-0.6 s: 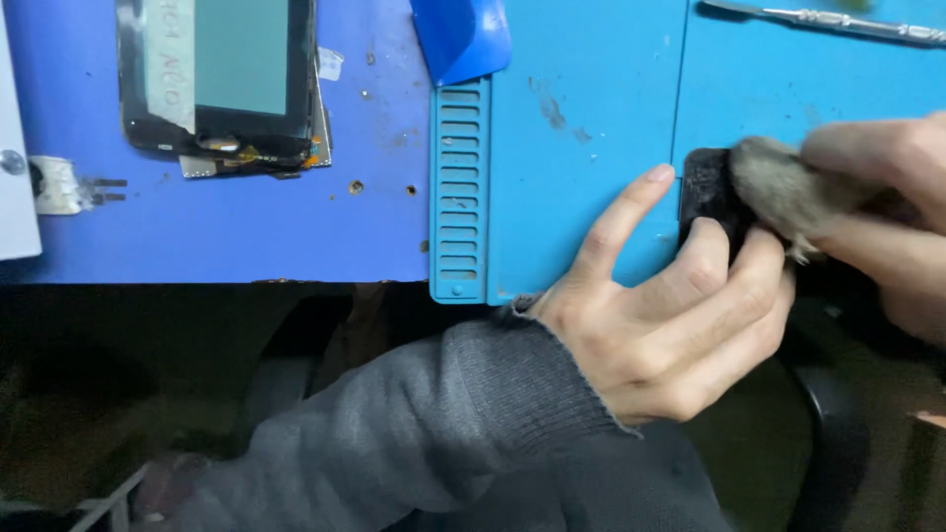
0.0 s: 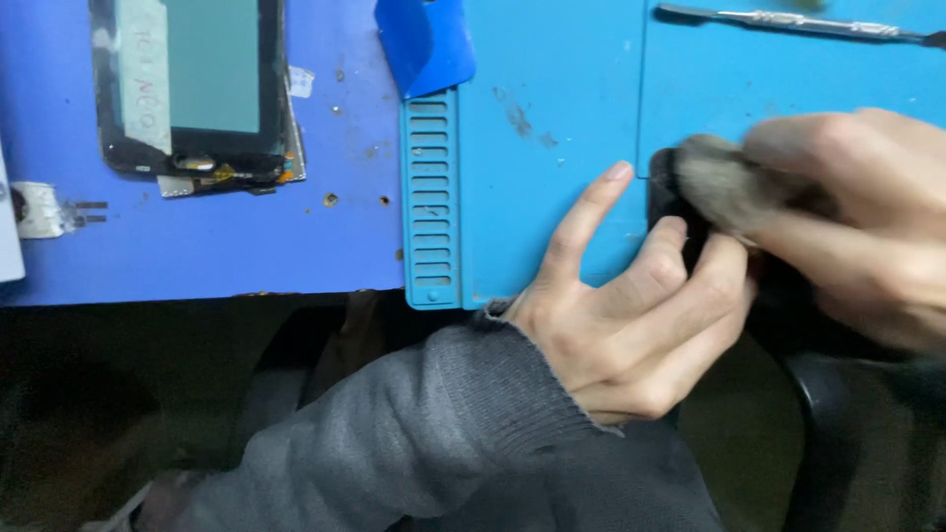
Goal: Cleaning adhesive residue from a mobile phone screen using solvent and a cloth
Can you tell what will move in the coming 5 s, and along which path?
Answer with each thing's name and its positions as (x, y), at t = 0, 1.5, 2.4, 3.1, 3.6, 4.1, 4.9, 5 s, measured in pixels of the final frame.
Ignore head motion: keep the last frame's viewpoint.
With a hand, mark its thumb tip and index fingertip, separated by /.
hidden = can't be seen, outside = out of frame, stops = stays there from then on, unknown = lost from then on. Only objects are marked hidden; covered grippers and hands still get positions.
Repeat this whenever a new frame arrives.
grey-beige wadded cloth: (724, 186) outside hidden hidden hidden hidden hidden hidden
metal spatula tool: (806, 24) outside (849, 169) (848, 160) (849, 162) (833, 161) (810, 164) (823, 168)
left hand: (730, 291)/(748, 259) (700, 283)/(719, 293) (698, 244)/(708, 227) (696, 233)/(704, 216) (699, 242)/(704, 216) (700, 237)/(706, 220) (701, 246)/(706, 224) (714, 253)/(714, 229)
right hand: (778, 229)/(734, 183) outside (902, 162)/(853, 163) (880, 162)/(846, 158) (877, 157)/(845, 154) (857, 160)/(829, 155) (844, 168)/(810, 168) (856, 161)/(822, 161)

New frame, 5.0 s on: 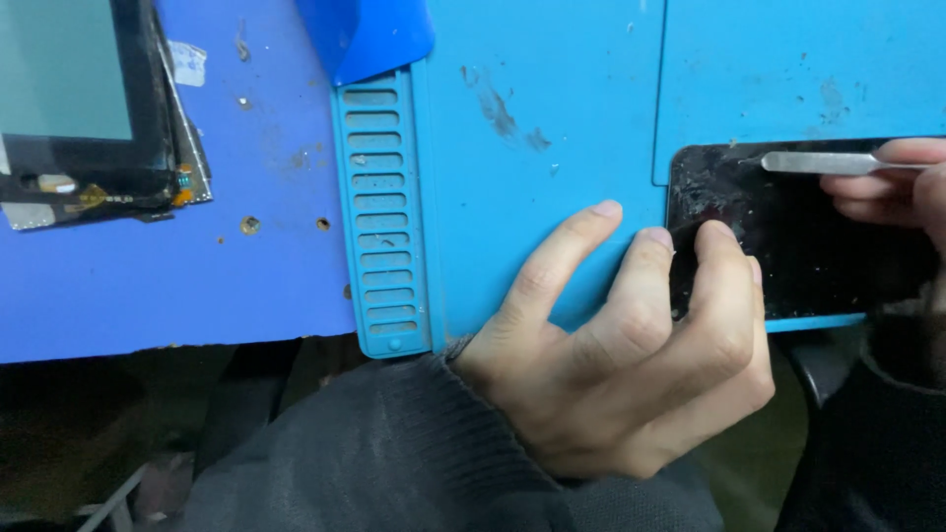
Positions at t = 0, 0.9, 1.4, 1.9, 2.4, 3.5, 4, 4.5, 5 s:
metal spatula tool: (884, 164) (878, 159) (888, 160) (872, 155) (878, 153) (838, 157) (840, 155) (857, 153) (864, 156)
left hand: (748, 312)/(747, 269) (731, 309)/(737, 267) (738, 299)/(741, 263) (725, 292)/(732, 272) (729, 290)/(731, 280) (716, 311)/(719, 291) (719, 304)/(720, 286) (713, 316)/(724, 290) (716, 316)/(720, 282)
right hand: (928, 157)/(878, 151) (923, 161)/(868, 158) (914, 149)/(874, 149) (911, 151)/(856, 144) (907, 157)/(854, 146) (895, 156)/(842, 154) (895, 156)/(837, 155) (903, 156)/(843, 155) (902, 156)/(841, 152)

